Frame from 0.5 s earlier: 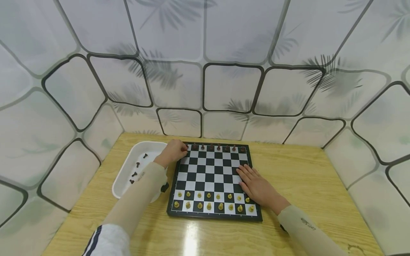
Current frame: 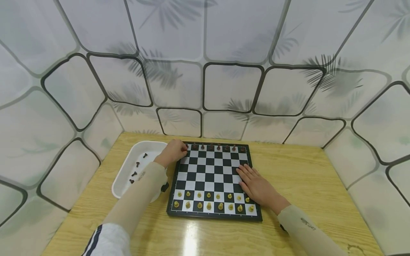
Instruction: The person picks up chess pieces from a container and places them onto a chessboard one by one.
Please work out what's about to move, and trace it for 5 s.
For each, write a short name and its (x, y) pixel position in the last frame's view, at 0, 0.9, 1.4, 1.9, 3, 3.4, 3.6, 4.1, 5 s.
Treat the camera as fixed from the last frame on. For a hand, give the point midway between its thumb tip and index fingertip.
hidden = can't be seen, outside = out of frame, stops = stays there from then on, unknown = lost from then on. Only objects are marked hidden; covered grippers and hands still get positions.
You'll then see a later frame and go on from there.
dark brown chess pawn: (160, 169) (160, 169) (160, 169) (160, 169) (160, 169) (161, 168) (161, 168) (160, 169) (157, 150)
left hand: (187, 151) (181, 140) (162, 144) (160, 160) (161, 167) (161, 168) (161, 169) (159, 170) (157, 152)

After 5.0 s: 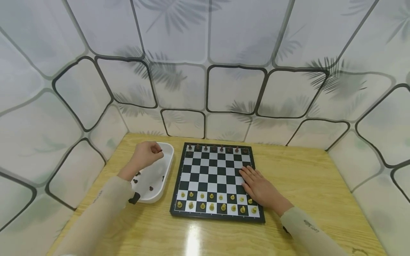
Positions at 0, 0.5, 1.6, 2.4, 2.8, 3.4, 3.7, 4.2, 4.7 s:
dark brown chess pawn: (161, 151) (176, 146) (193, 148) (198, 151) stops
left hand: (162, 153) (177, 148) (194, 149) (199, 151) (199, 152) (200, 153) (199, 153) (198, 151) (179, 141)

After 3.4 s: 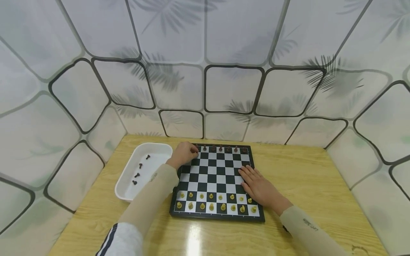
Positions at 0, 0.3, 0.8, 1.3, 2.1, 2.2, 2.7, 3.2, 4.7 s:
left hand: (198, 154) (198, 153) (197, 151) (178, 141) (157, 163) (156, 167) (151, 185) (152, 190) (153, 189)

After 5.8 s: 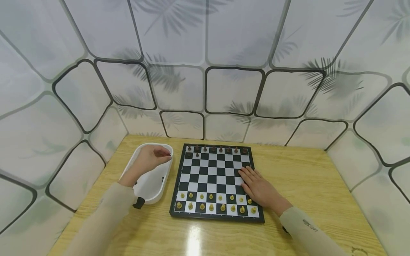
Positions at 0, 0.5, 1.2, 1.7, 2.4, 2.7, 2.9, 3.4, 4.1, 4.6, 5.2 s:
dark brown chess pawn: (170, 156) (183, 150) (198, 150) (203, 151) (205, 152) (205, 154) stops
left hand: (171, 156) (183, 150) (198, 150) (203, 151) (206, 152) (206, 153) (206, 154) (206, 154) (206, 153) (189, 142) (159, 145)

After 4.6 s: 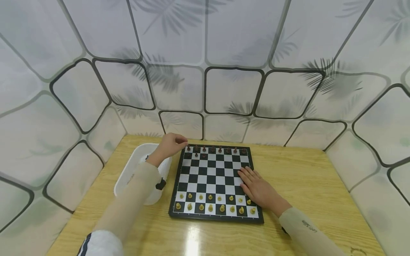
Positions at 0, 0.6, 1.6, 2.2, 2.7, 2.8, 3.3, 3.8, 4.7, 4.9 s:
dark brown chess pawn: (140, 166) (140, 166) hidden (144, 168) (145, 168) (146, 168) (148, 166) (154, 152) (188, 145) (194, 146)
left hand: (188, 142) (158, 146) (147, 163) (147, 170) (146, 170) (147, 170) (150, 168) (155, 152) (188, 144) (194, 146)

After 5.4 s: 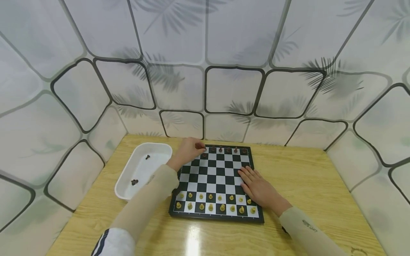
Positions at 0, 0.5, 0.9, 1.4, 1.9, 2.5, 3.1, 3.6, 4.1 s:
dark brown chess pawn: (205, 148) (210, 151) (211, 152) stops
left hand: (205, 150) (210, 151) (212, 152) (214, 154) (214, 155) (214, 155) (214, 155) (208, 144) (178, 138)

